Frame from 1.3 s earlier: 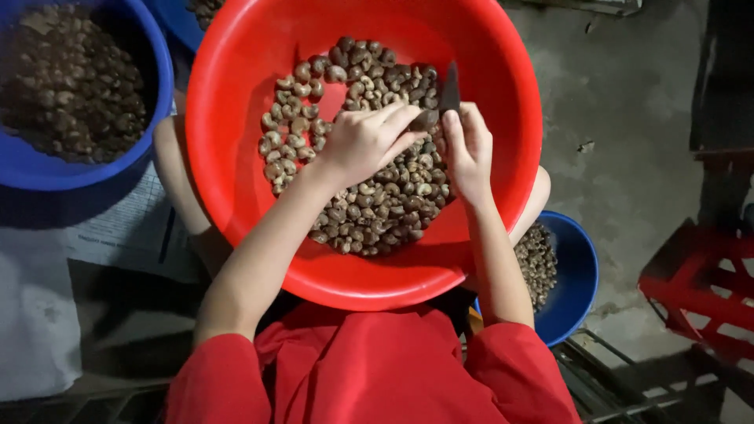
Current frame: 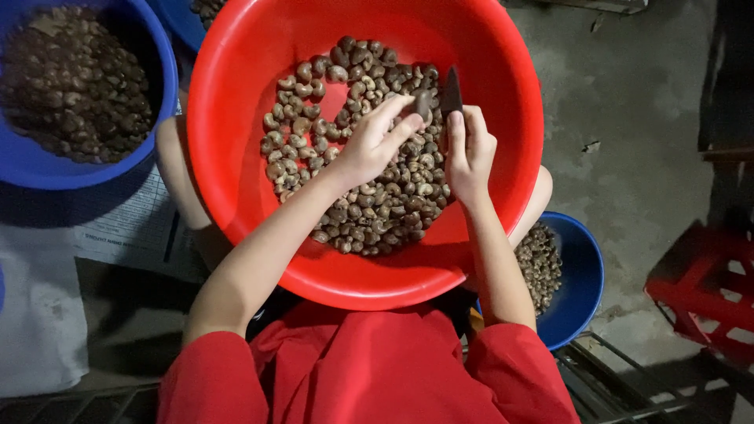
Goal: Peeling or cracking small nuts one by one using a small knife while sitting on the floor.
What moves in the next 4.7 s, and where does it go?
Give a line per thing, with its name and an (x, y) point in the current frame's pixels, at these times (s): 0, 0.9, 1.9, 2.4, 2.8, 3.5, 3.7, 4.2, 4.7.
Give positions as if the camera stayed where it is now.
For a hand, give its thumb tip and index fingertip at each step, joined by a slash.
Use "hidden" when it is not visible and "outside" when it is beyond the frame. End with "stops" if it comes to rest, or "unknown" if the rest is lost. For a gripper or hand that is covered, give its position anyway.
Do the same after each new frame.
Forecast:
small knife: (452, 99) (442, 101) (441, 101) (471, 101) (613, 141) hidden hidden hidden hidden
dark brown cashew nut: (423, 105) (412, 99) (415, 101) (448, 124) (574, 140) hidden hidden hidden hidden
left hand: (415, 114)/(427, 103) (402, 104)/(416, 96) (405, 102)/(419, 110) (436, 148)/(432, 128) (424, 235)/(436, 220) (382, 249)/(408, 236) (366, 229)/(394, 217) (465, 184)/(470, 180) (419, 192)/(414, 193)
right hand: (455, 114)/(445, 120) (450, 116)/(446, 114) (446, 116)/(440, 116) (445, 124)/(449, 122) (589, 133)/(595, 136) (567, 62)/(575, 51) (556, 69)/(572, 53) (572, 72)/(578, 64) (569, 74)/(570, 71)

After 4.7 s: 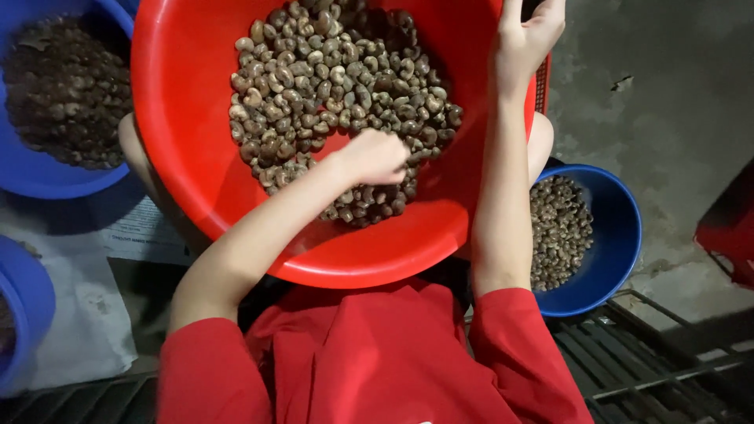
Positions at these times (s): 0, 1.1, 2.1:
left hand: (391, 159)/(387, 161) (341, 65)/(325, 44) (322, 61)/(327, 45)
right hand: outside (352, 56)/(353, 50) (357, 52)/(358, 38)

